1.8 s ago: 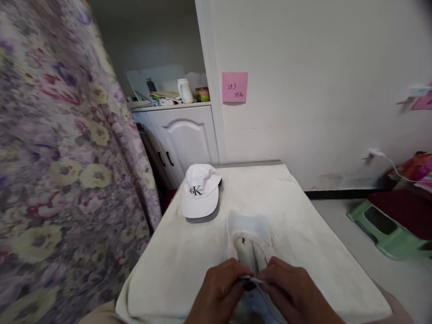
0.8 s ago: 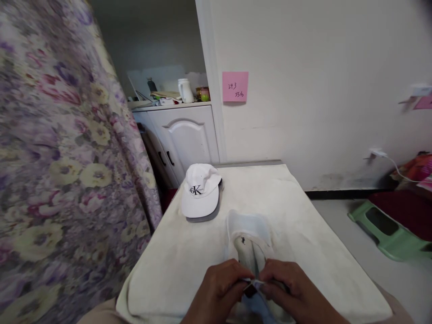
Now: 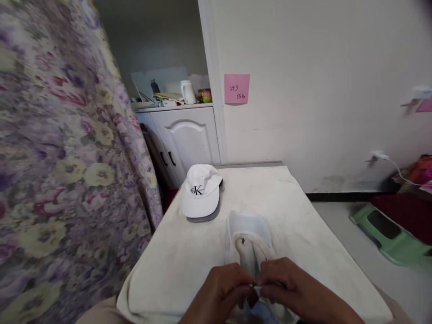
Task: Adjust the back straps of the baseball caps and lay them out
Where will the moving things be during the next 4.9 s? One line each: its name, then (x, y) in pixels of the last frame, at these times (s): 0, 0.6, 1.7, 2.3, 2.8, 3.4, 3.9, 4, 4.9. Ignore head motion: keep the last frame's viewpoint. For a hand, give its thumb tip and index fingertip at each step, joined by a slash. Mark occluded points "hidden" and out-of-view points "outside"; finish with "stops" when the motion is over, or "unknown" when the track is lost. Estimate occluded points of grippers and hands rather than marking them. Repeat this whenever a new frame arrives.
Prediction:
left hand: (254, 289)/(261, 301) (251, 292)/(256, 301) (250, 290)/(254, 297) (254, 295)/(255, 299) (241, 298)/(250, 288) (249, 295)/(252, 293) (257, 293)/(256, 295) (258, 292)/(257, 297) (251, 276)/(256, 295)
right hand: (259, 292)/(257, 304) (262, 295)/(257, 310) (264, 290)/(265, 301) (266, 298)/(268, 313) (266, 295)/(270, 307) (269, 302)/(273, 313) (267, 309)/(261, 302) (263, 308)/(260, 303) (272, 301)/(277, 310)

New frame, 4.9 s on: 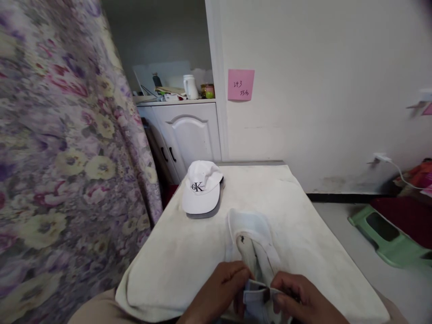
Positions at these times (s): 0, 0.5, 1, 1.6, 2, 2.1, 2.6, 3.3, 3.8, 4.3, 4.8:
light blue baseball cap: (254, 259) (255, 259) (256, 259) (256, 259) (257, 260) (257, 260) (259, 260) (263, 261) (263, 285) (267, 287) (266, 278)
left hand: (252, 273)/(256, 292) (259, 291)/(255, 293) (257, 295)/(257, 296) (256, 279)/(256, 305) (254, 283)/(256, 282) (253, 299)/(257, 281) (251, 292)/(260, 279) (253, 291)/(265, 270) (265, 304)/(273, 281) (268, 312)/(274, 290) (266, 305)/(270, 287)
right hand: (272, 298)/(276, 307) (272, 298)/(275, 308) (271, 305)/(271, 308) (261, 304)/(271, 307) (266, 294)/(277, 305) (268, 293)/(278, 307) (269, 295)/(275, 301) (272, 284)/(276, 282) (278, 294)/(278, 295) (280, 294)/(284, 301) (282, 291)/(285, 298)

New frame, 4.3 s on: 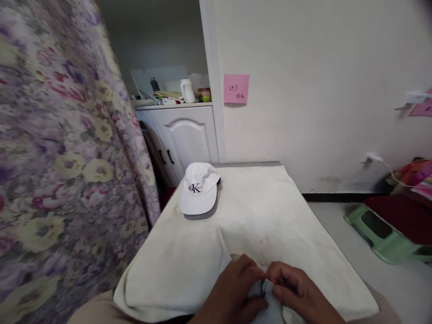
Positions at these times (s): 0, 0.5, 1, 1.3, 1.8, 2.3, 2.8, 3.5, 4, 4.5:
light blue baseball cap: (261, 283) (260, 274) (261, 271) stops
left hand: (262, 306)/(268, 285) (260, 301)/(264, 283) (252, 297)/(263, 281) (251, 300)/(263, 284) (251, 300)/(260, 283) (252, 300)/(261, 284) (251, 301)/(262, 287) (248, 310)/(261, 291) (250, 310)/(263, 297) (251, 314)/(263, 295)
right hand: (272, 288)/(277, 295) (274, 284)/(278, 292) (272, 278)/(275, 288) (272, 279)/(274, 289) (270, 278)/(273, 286) (270, 284)/(273, 288) (269, 286)/(273, 291) (275, 292)/(274, 297) (269, 293)/(274, 299) (268, 289)/(274, 299)

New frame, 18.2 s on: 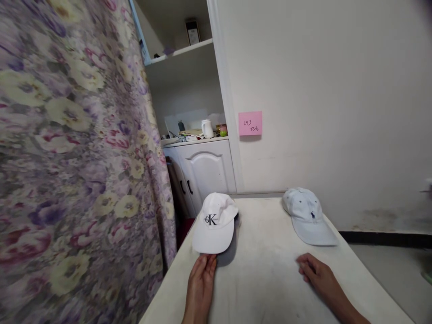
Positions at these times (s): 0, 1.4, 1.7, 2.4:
white CK baseball cap: (215, 222) (217, 223) (219, 213) (282, 249)
left hand: (207, 257)/(206, 254) (205, 252)/(201, 249) (208, 232)/(207, 231) (273, 280)/(268, 260)
right hand: (300, 263)/(297, 265) (300, 263)/(297, 265) (300, 263)/(298, 265) (310, 255)/(296, 250)

